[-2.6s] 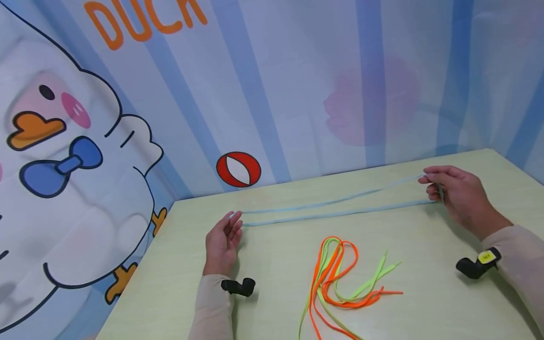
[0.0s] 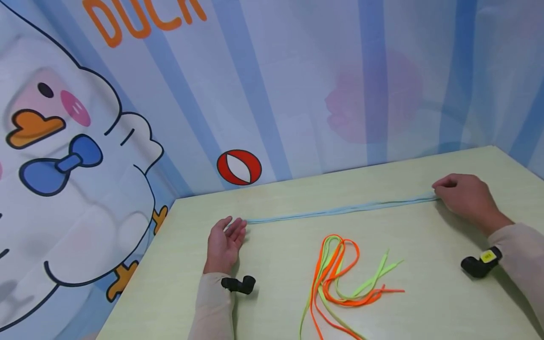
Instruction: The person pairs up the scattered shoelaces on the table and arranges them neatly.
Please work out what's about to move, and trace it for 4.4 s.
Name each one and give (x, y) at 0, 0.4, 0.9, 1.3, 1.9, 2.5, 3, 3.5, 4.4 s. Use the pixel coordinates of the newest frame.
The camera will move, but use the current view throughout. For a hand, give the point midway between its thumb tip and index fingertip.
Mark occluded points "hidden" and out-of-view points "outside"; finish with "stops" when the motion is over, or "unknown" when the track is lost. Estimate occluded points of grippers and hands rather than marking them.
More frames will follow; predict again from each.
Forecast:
left hand: (232, 214) (236, 212) (242, 211) (250, 211) (262, 212) (275, 214) (285, 216) (300, 223) (316, 230)
right hand: (421, 186) (428, 185) (432, 183) (428, 183) (414, 185) (397, 191) (384, 197) (372, 203) (354, 226)

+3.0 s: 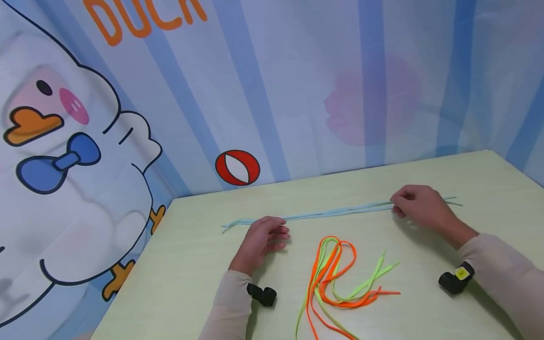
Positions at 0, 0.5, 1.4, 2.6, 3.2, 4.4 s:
orange shoelace: (344, 242) (344, 242) (344, 242) (359, 253) (357, 242) (350, 230)
left hand: (282, 217) (298, 223) (314, 231) (319, 232) (320, 231) (331, 244)
right hand: (382, 199) (369, 205) (351, 228) (357, 248) (353, 239) (345, 228)

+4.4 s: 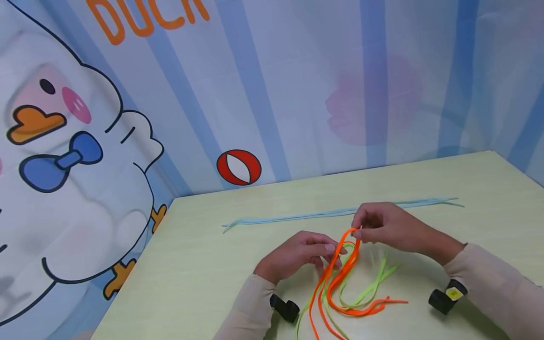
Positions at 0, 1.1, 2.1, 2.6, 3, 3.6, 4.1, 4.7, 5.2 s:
orange shoelace: (352, 230) (341, 230) (335, 226) (331, 223) (326, 222) (323, 223) (321, 220) (322, 213) (321, 209)
left hand: (333, 244) (316, 236) (305, 225) (295, 219) (285, 215) (277, 211) (273, 210) (269, 210) (264, 209)
right hand: (346, 228) (350, 226) (350, 222) (352, 221) (352, 224) (352, 225) (355, 224) (362, 210) (367, 203)

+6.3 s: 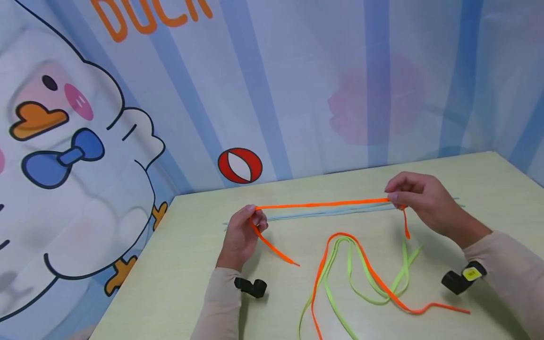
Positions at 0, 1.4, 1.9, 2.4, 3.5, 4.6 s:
orange shoelace: (326, 204) (326, 206) (326, 209) (328, 215) (331, 231) (333, 235)
left hand: (259, 206) (243, 213) (244, 216) (247, 221) (247, 230) (246, 235)
right hand: (378, 193) (391, 187) (394, 190) (396, 194) (397, 215) (403, 221)

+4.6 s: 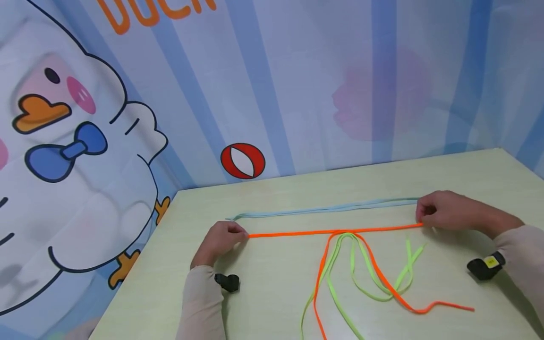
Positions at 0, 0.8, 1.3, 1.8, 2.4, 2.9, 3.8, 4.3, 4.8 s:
left hand: (249, 231) (250, 226) (272, 223) (293, 231) (313, 241) (319, 254) stops
right hand: (407, 218) (414, 212) (398, 212) (389, 213) (380, 220) (377, 224) (371, 230) (363, 247) (367, 248)

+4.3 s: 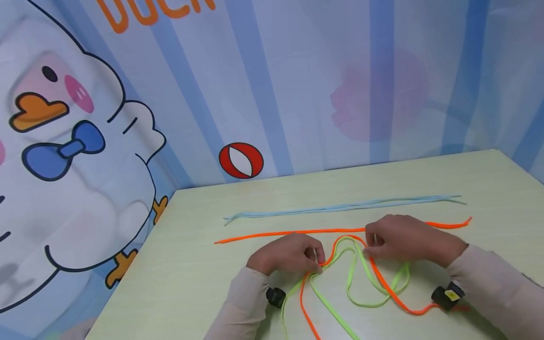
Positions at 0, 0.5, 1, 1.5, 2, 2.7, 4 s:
orange shoelace: (350, 236) (350, 236) (348, 236) (345, 234) (342, 230) (340, 224) (338, 214)
left hand: (317, 261) (316, 257) (312, 252) (311, 247) (308, 241) (299, 229) (282, 218)
right hand: (360, 246) (365, 248) (368, 241) (364, 235) (362, 227) (366, 215) (379, 202)

